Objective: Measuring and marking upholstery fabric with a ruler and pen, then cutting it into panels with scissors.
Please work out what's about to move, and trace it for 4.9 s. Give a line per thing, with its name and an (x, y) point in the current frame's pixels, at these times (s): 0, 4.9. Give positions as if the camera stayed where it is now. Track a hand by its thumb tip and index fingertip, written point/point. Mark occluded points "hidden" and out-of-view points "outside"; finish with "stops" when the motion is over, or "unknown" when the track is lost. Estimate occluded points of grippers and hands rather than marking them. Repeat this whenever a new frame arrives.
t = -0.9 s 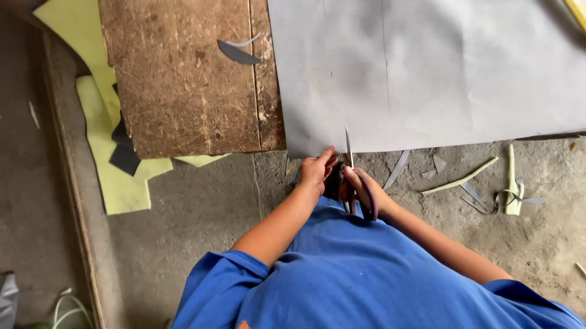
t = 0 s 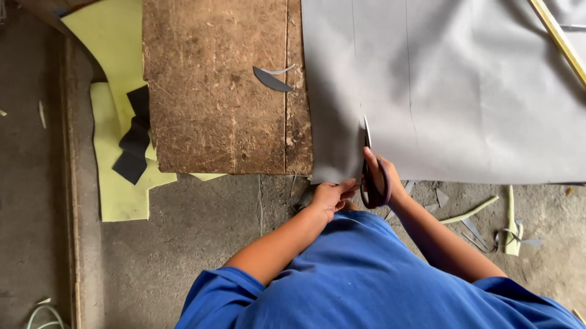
scissors with dark handles: (372, 169) outside
large grey upholstery fabric sheet: (444, 91) outside
right hand: (365, 148)/(364, 171) outside

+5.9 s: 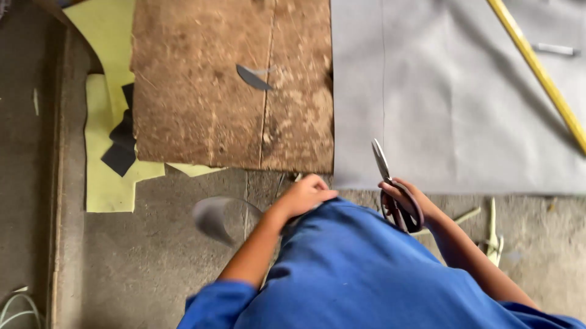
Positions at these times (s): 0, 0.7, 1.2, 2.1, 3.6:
scissors with dark handles: (396, 192) (391, 237) (393, 233) (391, 177) (386, 73)
long grey fabric strip: (224, 219) (357, 236) (359, 241) (343, 254) (301, 276)
long grey fabric strip: hidden hidden hidden (356, 170) (330, 142)
large grey upholstery fabric sheet: (458, 96) (478, 145) (478, 145) (486, 125) (486, 125)
left hand: (335, 194)/(326, 191) (372, 198)/(366, 195) (375, 201)/(367, 203) (367, 225)/(364, 227) (313, 264)/(309, 259)
right hand: (380, 186)/(380, 194) (381, 224)/(375, 229) (385, 218)/(380, 225) (379, 161)/(380, 177) (376, 47)/(375, 74)

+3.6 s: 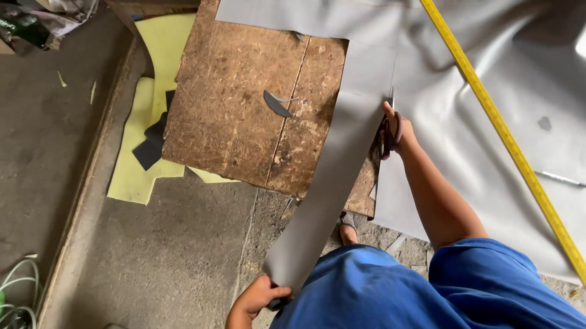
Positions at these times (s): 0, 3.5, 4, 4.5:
scissors with dark handles: (391, 126) (387, 38) (355, 76) (328, 143)
long grey fabric strip: (277, 302) hidden outside outside
long grey fabric strip: (331, 178) hidden (301, 242) outside
right hand: (384, 103)/(382, 126) (373, 48)/(381, 50) (341, 83)/(351, 81) (325, 160)/(327, 155)

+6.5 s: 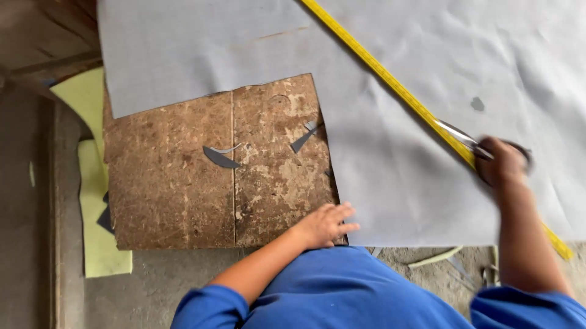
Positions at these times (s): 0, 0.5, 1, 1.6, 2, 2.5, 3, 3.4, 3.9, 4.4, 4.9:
scissors with dark handles: (485, 151) (469, 167) (456, 160) (413, 170) (390, 76) (393, 137) stops
long yellow ruler: (421, 111) (421, 111) (406, 101) (341, 104) (277, 48) (281, 67) (280, 47) (259, 53) (281, 41) (286, 63) (293, 64)
silver and black pen: (504, 148) (504, 148) (504, 148) (504, 148) (504, 148) (504, 148) (425, 76) (347, 39) (335, 28) (413, 7) (381, 22)
left hand: (330, 245)/(357, 225) (358, 243)/(370, 230) (308, 145)/(308, 142) (201, 90)/(198, 80) (176, 83)/(169, 65) (225, 67)/(223, 52) (191, 73)/(181, 57) (123, 100)/(118, 91) (131, 94)/(116, 88) (122, 96)/(104, 89) (122, 97)/(105, 92)
right hand: (470, 156)/(475, 144) (466, 172)/(472, 159) (451, 161)/(461, 149) (405, 169)/(408, 154) (383, 73)/(386, 63) (484, 163)/(479, 139) (424, 81)/(427, 81) (324, 47)/(324, 30) (333, 35)/(332, 21) (389, 12)/(386, 15) (364, 19)/(365, 27)

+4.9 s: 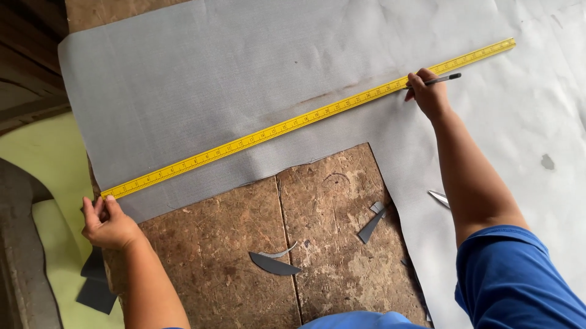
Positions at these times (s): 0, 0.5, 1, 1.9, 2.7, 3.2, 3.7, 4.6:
long yellow ruler: (313, 116) (314, 116) (320, 119) (349, 157) (362, 150) (361, 149) (360, 153) (350, 178)
silver and black pen: (435, 81) (426, 79) (389, 104) (428, 152) (426, 128) (425, 124) (377, 160) (391, 295)
left hand: (106, 198)/(82, 199) (106, 198)/(83, 198) (107, 200)/(86, 199) (271, 196)/(267, 181) (266, 193)/(267, 178) (265, 193)/(266, 179) (264, 196)/(263, 181) (346, 169)/(339, 141)
right hand: (409, 75)/(413, 85) (406, 81)/(408, 91) (378, 106)/(374, 97) (408, 140)/(411, 141) (397, 115)/(394, 118) (404, 121)/(407, 127) (359, 161)/(361, 148) (376, 278)/(386, 267)

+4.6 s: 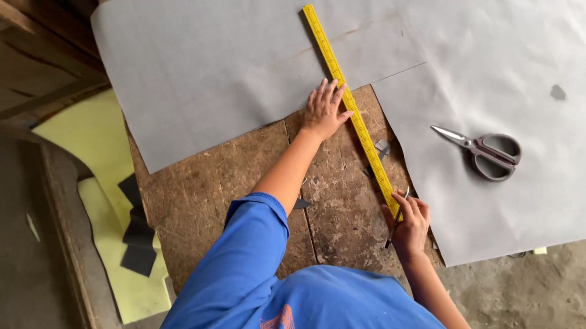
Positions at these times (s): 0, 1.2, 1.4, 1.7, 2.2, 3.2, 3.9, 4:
long yellow ruler: (356, 119) (348, 98) (350, 102) (356, 109) (351, 87) (318, 122) (207, 180) (209, 179)
silver and black pen: (397, 218) (396, 204) (404, 200) (381, 62) outside (387, 174) (354, 191) (348, 190)
left hand: (353, 113)/(345, 86) (354, 114)/(340, 82) (355, 112)/(341, 82) (356, 110)/(343, 82) (357, 107)/(345, 76) (304, 109)/(310, 108) (227, 228)/(225, 223) (228, 227)/(226, 222)
right hand: (384, 208)/(393, 197) (382, 189)/(387, 181) (396, 182)/(395, 174) (369, 58)/(378, 58) outside (360, 180)/(371, 167) (336, 199)/(339, 195) (329, 197)/(332, 193)

